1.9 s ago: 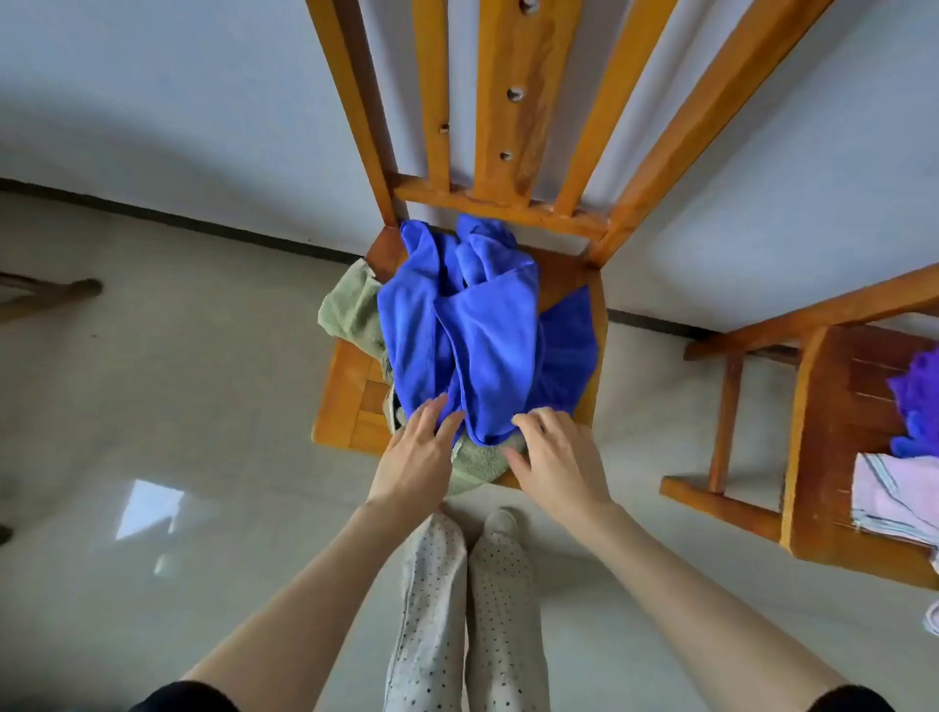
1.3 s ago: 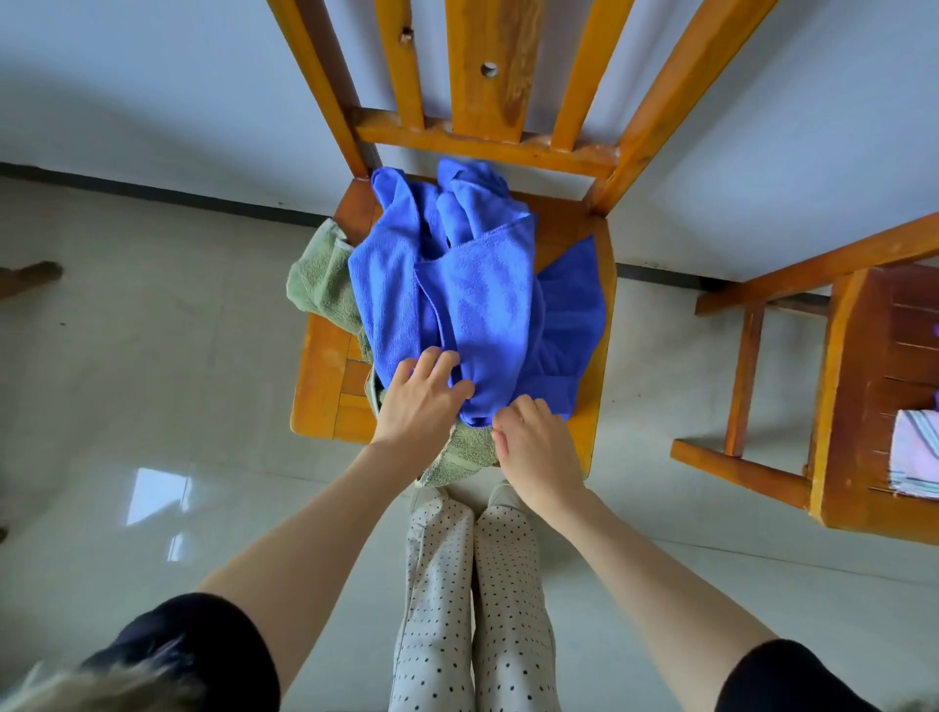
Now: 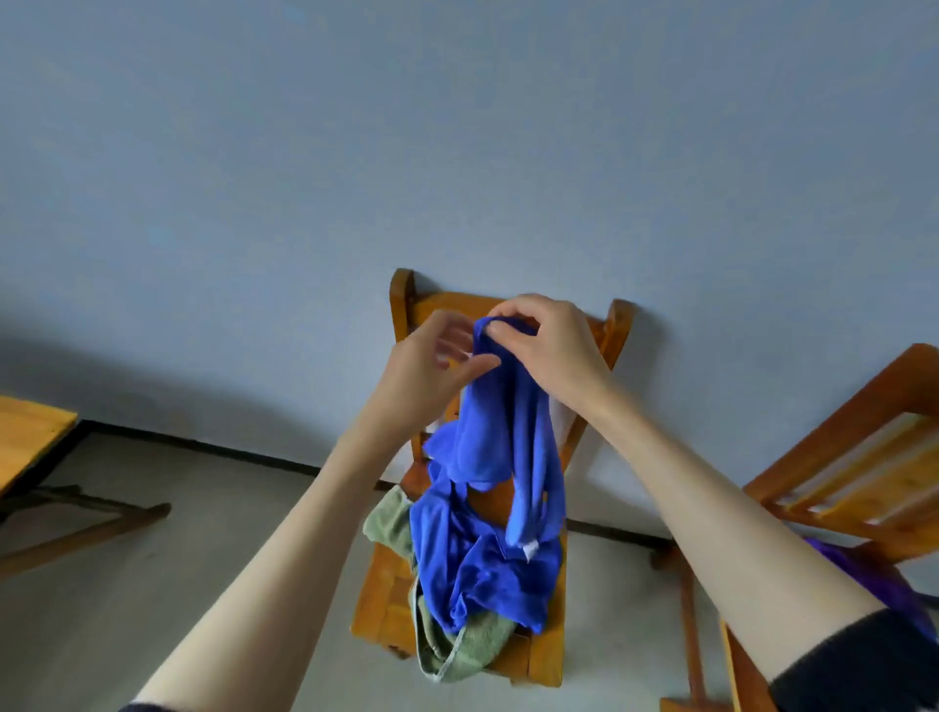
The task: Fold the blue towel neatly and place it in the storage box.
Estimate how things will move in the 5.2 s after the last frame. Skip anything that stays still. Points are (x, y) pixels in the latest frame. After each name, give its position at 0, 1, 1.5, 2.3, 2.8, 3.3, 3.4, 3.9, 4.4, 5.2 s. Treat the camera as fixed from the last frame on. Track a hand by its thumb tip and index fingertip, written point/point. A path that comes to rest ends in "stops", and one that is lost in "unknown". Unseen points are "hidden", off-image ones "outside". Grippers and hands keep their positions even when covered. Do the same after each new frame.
blue towel: (502, 423) (383, 359) (82, 484) outside outside outside outside outside outside outside
left hand: (493, 354)/(482, 331) (243, 263)/(238, 266) outside outside outside outside outside outside outside outside
right hand: (488, 322)/(482, 320) (432, 232)/(467, 266) (194, 307)/(228, 338) outside outside outside outside outside outside outside

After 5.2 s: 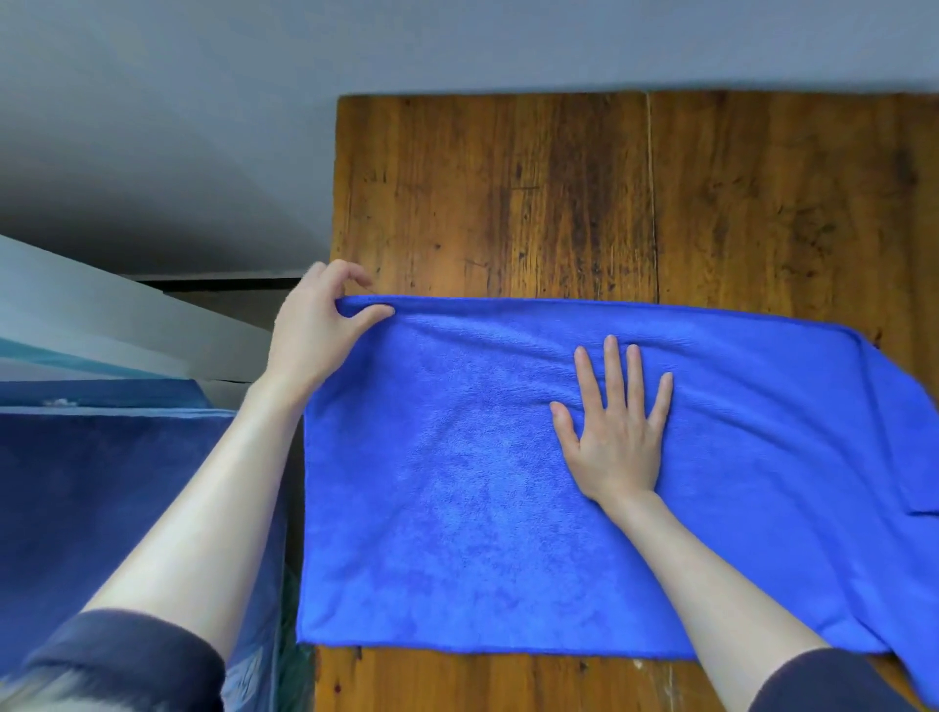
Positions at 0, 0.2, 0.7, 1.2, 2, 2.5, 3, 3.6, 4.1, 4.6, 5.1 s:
blue towel: (646, 477) (645, 478) (652, 477) (624, 490) (681, 491) (668, 482) (665, 481) (674, 498) (634, 477) (685, 522) (498, 587)
left hand: (384, 300)/(369, 284) (339, 306)/(339, 266) (429, 349)/(403, 287) (687, 473)/(677, 409) (795, 519)/(770, 418) (795, 518)/(771, 417) (797, 520)/(768, 419) (814, 529)/(807, 579) (852, 558)/(861, 574) (774, 595)/(740, 601) (333, 663)/(321, 678)
right hand: (557, 400)/(586, 348) (558, 401)/(586, 349) (558, 400)/(583, 349) (830, 458)/(820, 426) outside outside outside outside outside (924, 342)/(920, 334) (477, 313)/(485, 303)

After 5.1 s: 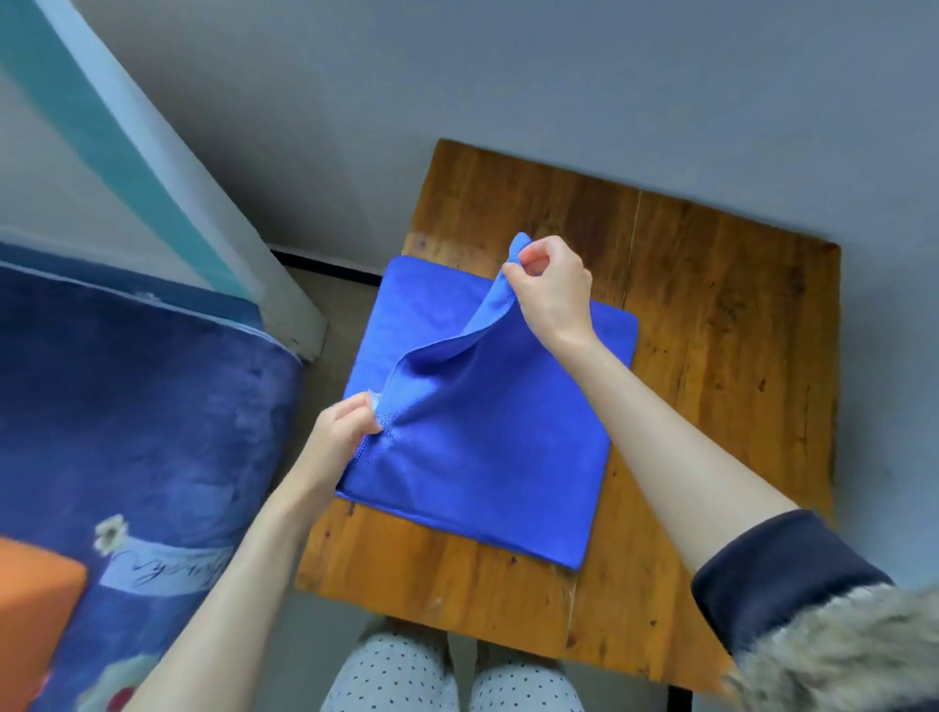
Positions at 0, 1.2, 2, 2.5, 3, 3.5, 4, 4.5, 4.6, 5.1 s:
blue towel: (487, 414) (558, 440) (567, 489) (580, 487) (564, 484) (563, 481) (569, 479) (610, 424) (626, 398) (771, 232)
left hand: (382, 428)/(374, 433) (524, 435)/(509, 380) (492, 352)/(498, 334) (486, 351)/(484, 356) (465, 335)/(453, 334) (468, 345)/(462, 330) (470, 338)/(477, 333) (488, 279)/(499, 274) (494, 252)/(504, 248) (512, 69)/(543, 68)
right hand: (513, 260)/(518, 259) (609, 474)/(643, 454) (681, 385)/(698, 379) (698, 387)/(705, 376) (675, 351)/(674, 351) (667, 355)/(671, 355) (685, 360)/(685, 360) (801, 333)/(802, 335) (848, 318)/(851, 317) outside

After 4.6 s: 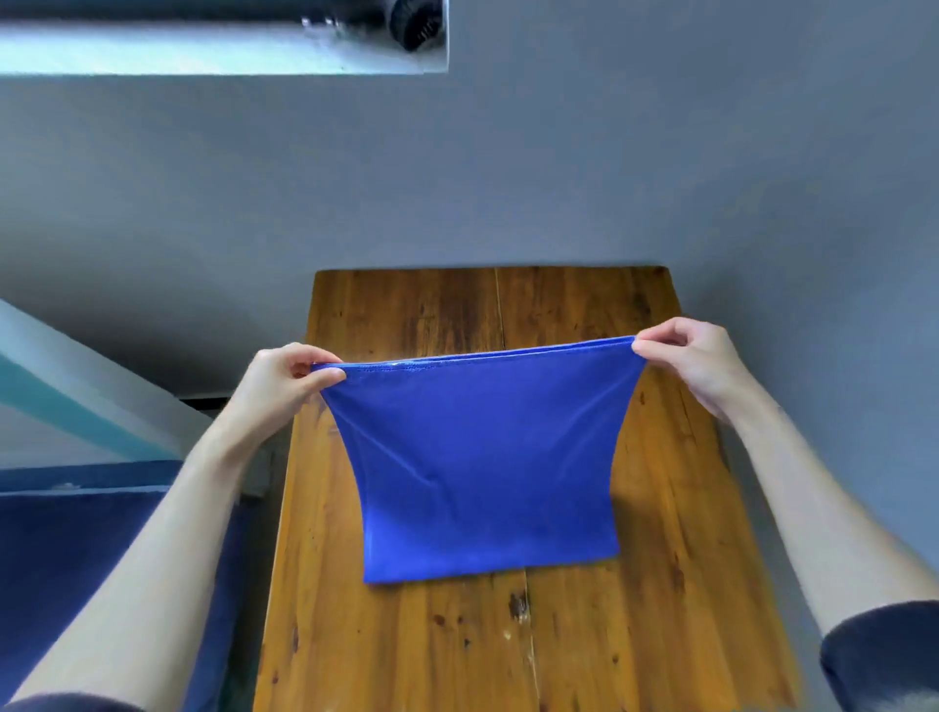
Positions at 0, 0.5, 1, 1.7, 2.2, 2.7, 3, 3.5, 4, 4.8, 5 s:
blue towel: (484, 458) (491, 320) (459, 397) (469, 370) (484, 529) (482, 503) (483, 501) (480, 500) (485, 500) (485, 493) (484, 493)
left hand: (342, 370)/(347, 366) (270, 264)/(286, 262) (243, 283)/(281, 283) (298, 385)/(323, 386) (346, 514)/(355, 521) (370, 440)/(377, 442) (374, 433)/(379, 437) (447, 484)/(443, 449) (425, 482)/(418, 447) (398, 499)/(395, 465) (367, 489)/(356, 477)
right hand: (632, 342)/(632, 341) (714, 251)/(730, 244) (656, 274)/(637, 271) (656, 355)/(641, 347) (626, 510)/(619, 509) (592, 436)/(590, 435) (588, 430)/(586, 428) (493, 485)/(497, 452) (543, 474)/(555, 443) (473, 517)/(484, 478) (469, 503)/(476, 465)

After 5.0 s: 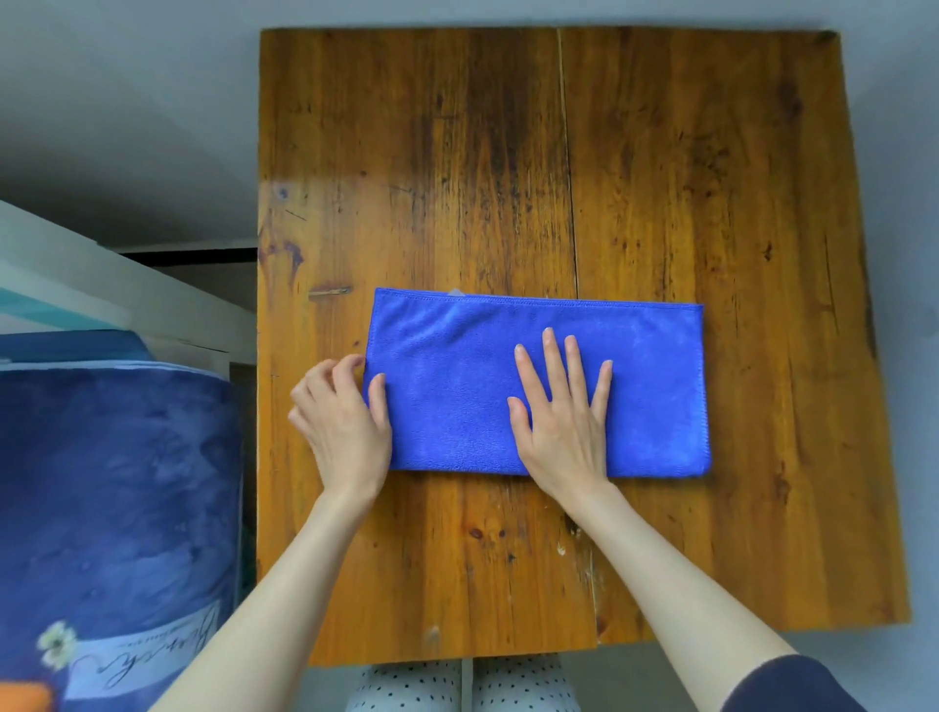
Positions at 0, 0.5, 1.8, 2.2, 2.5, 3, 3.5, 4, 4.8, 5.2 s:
blue towel: (537, 385) (527, 346) (598, 335) (607, 338) (607, 339) (604, 338) (603, 339) (613, 339) (567, 401) (365, 515)
left hand: (372, 378)/(356, 361) (370, 325)/(360, 333) (641, 337)/(635, 327) (664, 354)/(664, 338) (576, 346)/(561, 312) (617, 382)/(588, 338) (596, 311)/(592, 265) (558, 306)/(547, 270) (506, 406)/(494, 379) (269, 560)/(248, 523)
right hand: (515, 397)/(524, 346) (498, 353)/(512, 302) (688, 381)/(673, 369) (699, 360)/(675, 366) (656, 344)/(660, 357) (682, 346)/(679, 354) (635, 311)/(650, 273) (689, 329)/(703, 307) (633, 387)/(630, 370) (437, 457)/(438, 441)

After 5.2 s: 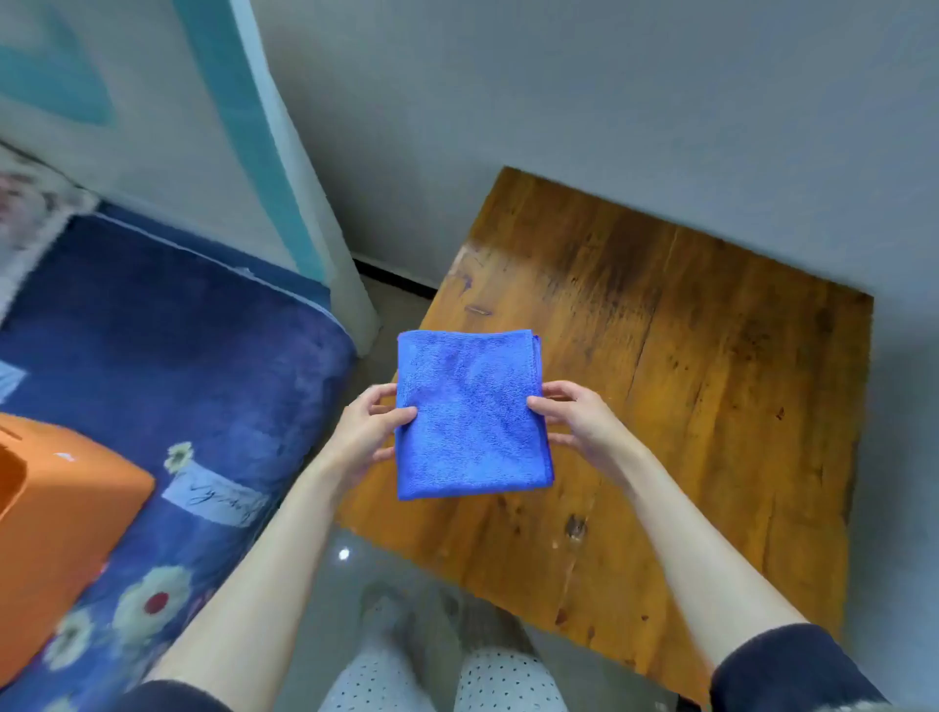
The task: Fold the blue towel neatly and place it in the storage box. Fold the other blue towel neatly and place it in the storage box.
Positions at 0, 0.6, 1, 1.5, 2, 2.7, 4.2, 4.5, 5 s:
blue towel: (472, 413) outside outside outside outside outside outside hidden hidden
left hand: (417, 408)/(413, 387) outside outside outside outside (9, 613)/outside outside/(4, 527) outside outside
right hand: (524, 400)/(528, 393) (74, 516)/(65, 512) outside outside (10, 538)/outside (30, 571)/outside (75, 680)/(150, 617) outside outside

